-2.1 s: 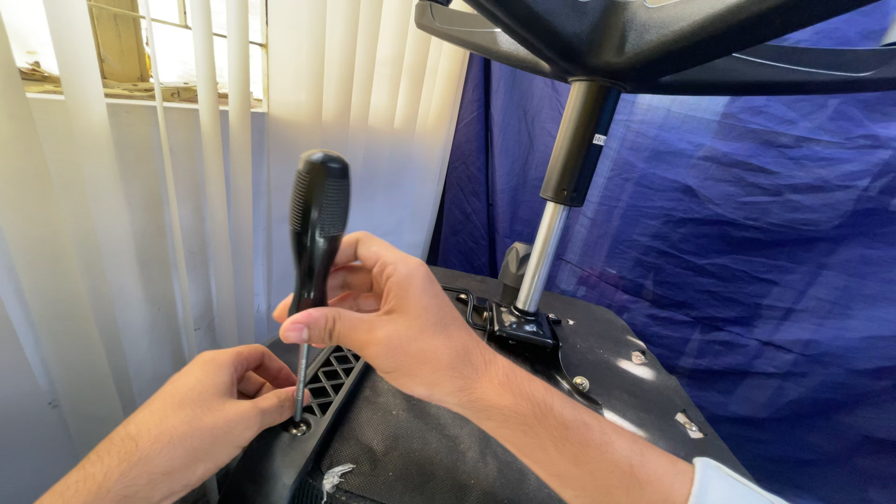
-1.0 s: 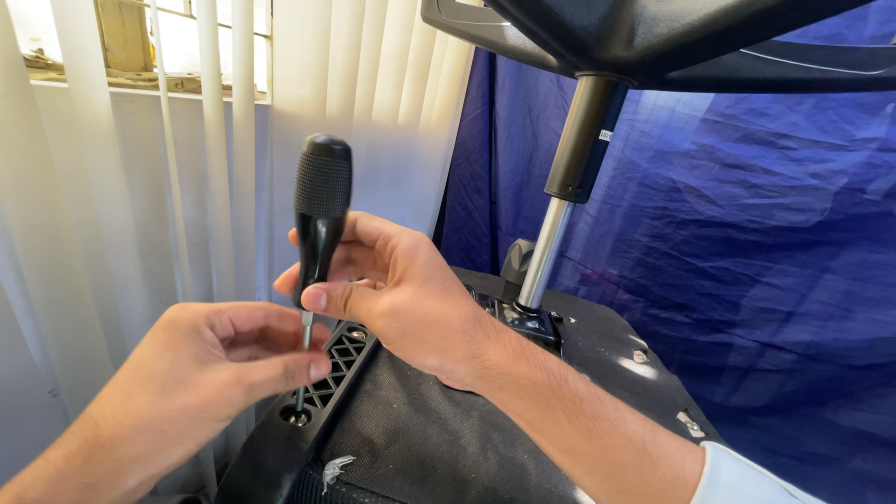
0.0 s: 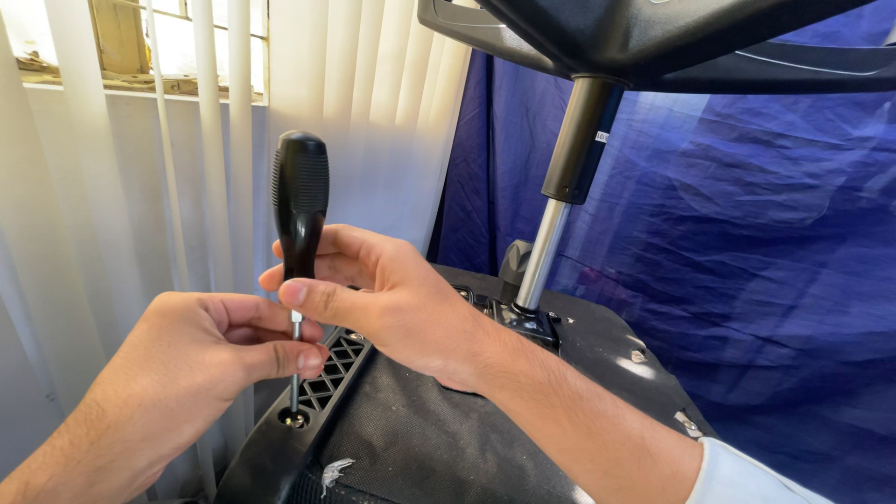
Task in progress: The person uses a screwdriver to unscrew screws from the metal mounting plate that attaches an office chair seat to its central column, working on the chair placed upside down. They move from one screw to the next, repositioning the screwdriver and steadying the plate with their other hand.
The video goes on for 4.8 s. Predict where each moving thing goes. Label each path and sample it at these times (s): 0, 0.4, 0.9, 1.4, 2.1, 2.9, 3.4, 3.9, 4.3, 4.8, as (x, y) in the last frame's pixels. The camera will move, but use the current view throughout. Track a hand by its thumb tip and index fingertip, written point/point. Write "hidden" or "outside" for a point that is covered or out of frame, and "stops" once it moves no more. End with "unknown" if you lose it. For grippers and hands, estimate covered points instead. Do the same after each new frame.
black-handled screwdriver: (300, 252) (313, 253) (307, 254) (286, 250) (301, 251) (289, 252) (469, 188) (513, 234) (564, 249) (628, 268)
left hand: (310, 350)/(307, 339) (312, 358)/(306, 342) (299, 364)/(294, 340) (300, 374)/(304, 361) (302, 377)/(305, 372) (315, 389)/(280, 375) (264, 420)/(256, 428) (270, 416)/(273, 430) (394, 367)/(391, 372) (425, 365)/(439, 358)
right hand: (291, 286)/(279, 258) (289, 287)/(278, 232) (269, 309)/(266, 277) (254, 298)/(251, 247) (270, 291)/(268, 234) (272, 303)/(258, 253) (455, 221)/(433, 177) (504, 265)/(490, 223) (551, 266)/(542, 242) (619, 278)/(612, 262)

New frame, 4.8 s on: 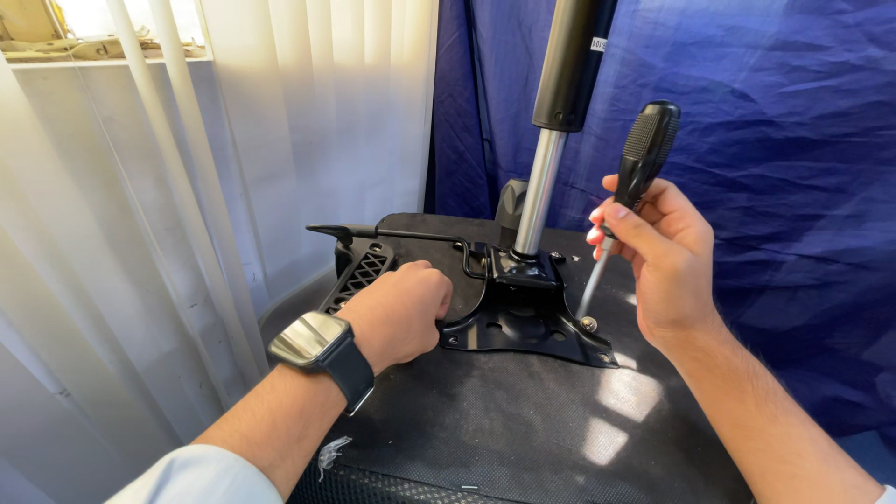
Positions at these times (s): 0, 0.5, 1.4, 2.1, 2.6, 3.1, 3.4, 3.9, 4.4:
black-handled screwdriver: (627, 193) (615, 238) (576, 302) (577, 304) (568, 296) (587, 279) (581, 282) (577, 282) (569, 201)
left hand: (417, 324)/(432, 315) (426, 308)/(424, 304) (448, 300)/(448, 302) (451, 303)/(452, 306) (456, 285)/(458, 293) (456, 312)/(468, 323) (447, 327)/(462, 329) (453, 330)/(451, 330) (452, 326)/(454, 330)
right hand: (617, 206)/(609, 189) (599, 261)/(602, 261) (572, 310)/(583, 309) (576, 310)/(581, 309) (566, 299)/(569, 294) (559, 280)/(575, 273) (562, 287)/(572, 277) (552, 284)/(564, 275) (548, 212)/(533, 205)

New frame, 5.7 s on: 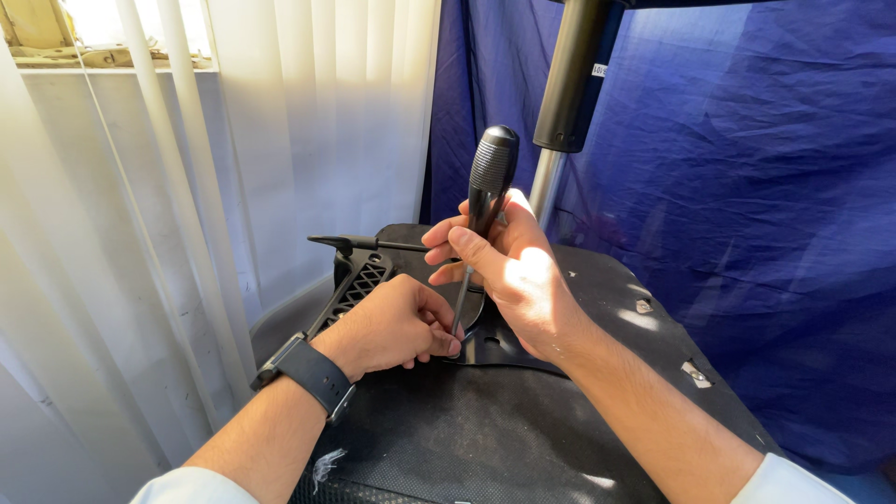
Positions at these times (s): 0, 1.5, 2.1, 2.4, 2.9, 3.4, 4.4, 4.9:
right hand: (458, 227)/(462, 216) (462, 229)/(451, 221) (456, 242)/(463, 234) (487, 233)/(441, 227) (483, 223)/(449, 231) (453, 245)/(453, 241) (478, 241)/(444, 241) (492, 230)/(443, 234)

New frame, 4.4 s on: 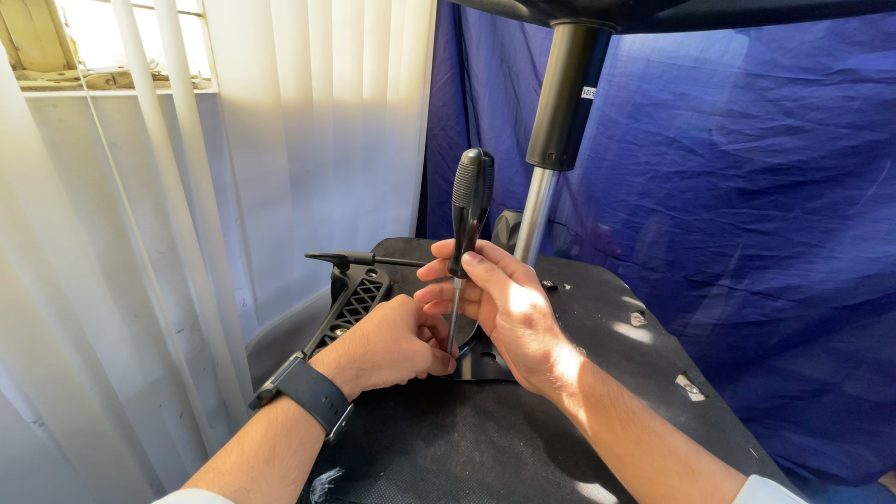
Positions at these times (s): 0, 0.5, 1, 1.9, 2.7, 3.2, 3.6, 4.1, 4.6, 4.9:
black-handled screwdriver: (465, 241) (461, 244) (461, 244) (460, 246) (470, 246) (477, 246) (474, 246) (476, 249) (470, 245) (483, 245)
right hand: (471, 255)/(437, 255) (483, 244)/(436, 249) (449, 263)/(446, 241) (471, 255)/(434, 260) (456, 263)/(445, 264) (480, 257)/(443, 251) (456, 261)/(445, 246) (455, 260)/(456, 260) (459, 257)/(447, 253) (483, 249)/(448, 252)

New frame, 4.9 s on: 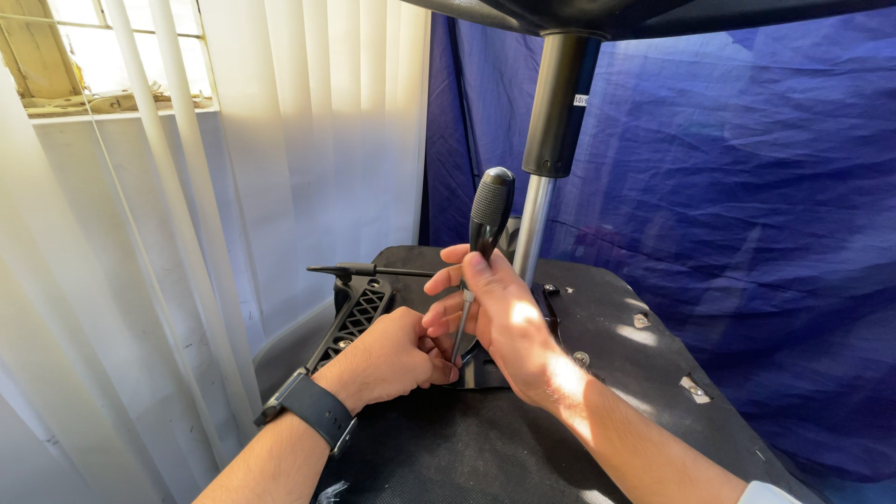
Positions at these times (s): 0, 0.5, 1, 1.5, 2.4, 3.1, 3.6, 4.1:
black-handled screwdriver: (479, 252) (469, 257) (469, 255) (479, 259) (466, 261) (469, 259) (460, 260) (455, 260)
right hand: (478, 256)/(445, 260) (450, 272)/(453, 262) (461, 265)/(441, 267) (500, 247)/(441, 252) (447, 275)/(448, 272) (460, 266)/(446, 265) (447, 272)/(441, 268) (455, 271)/(427, 263)

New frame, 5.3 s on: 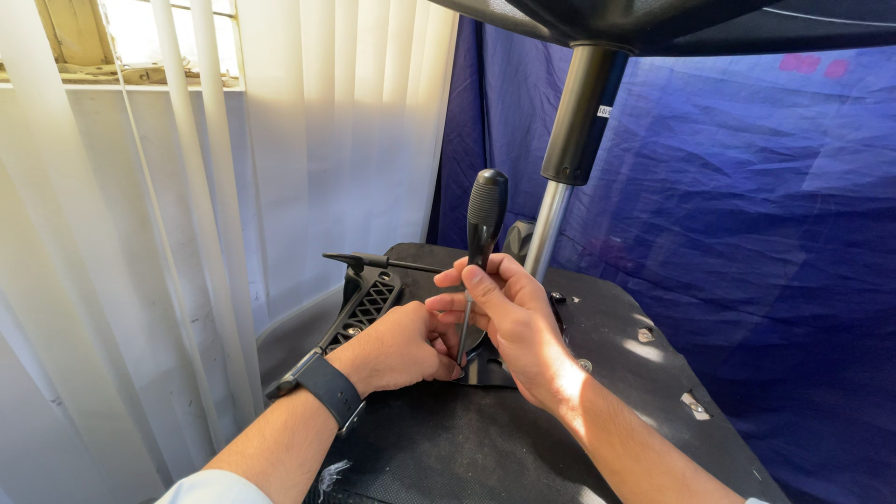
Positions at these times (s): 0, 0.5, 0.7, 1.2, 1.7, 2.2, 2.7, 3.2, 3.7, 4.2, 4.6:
black-handled screwdriver: (476, 258) (497, 260) (486, 259) (475, 257) (472, 257) (473, 258) (479, 258) (488, 260) (492, 256) (490, 260) (480, 260)
right hand: (474, 264)/(454, 269) (502, 264)/(453, 255) (477, 268)/(455, 268) (475, 266)/(458, 269) (472, 269)/(459, 268) (488, 262)/(451, 271) (492, 259)/(455, 261) (504, 258)/(460, 261) (490, 258)/(469, 253) (473, 268)/(469, 261) (473, 268)/(457, 266)

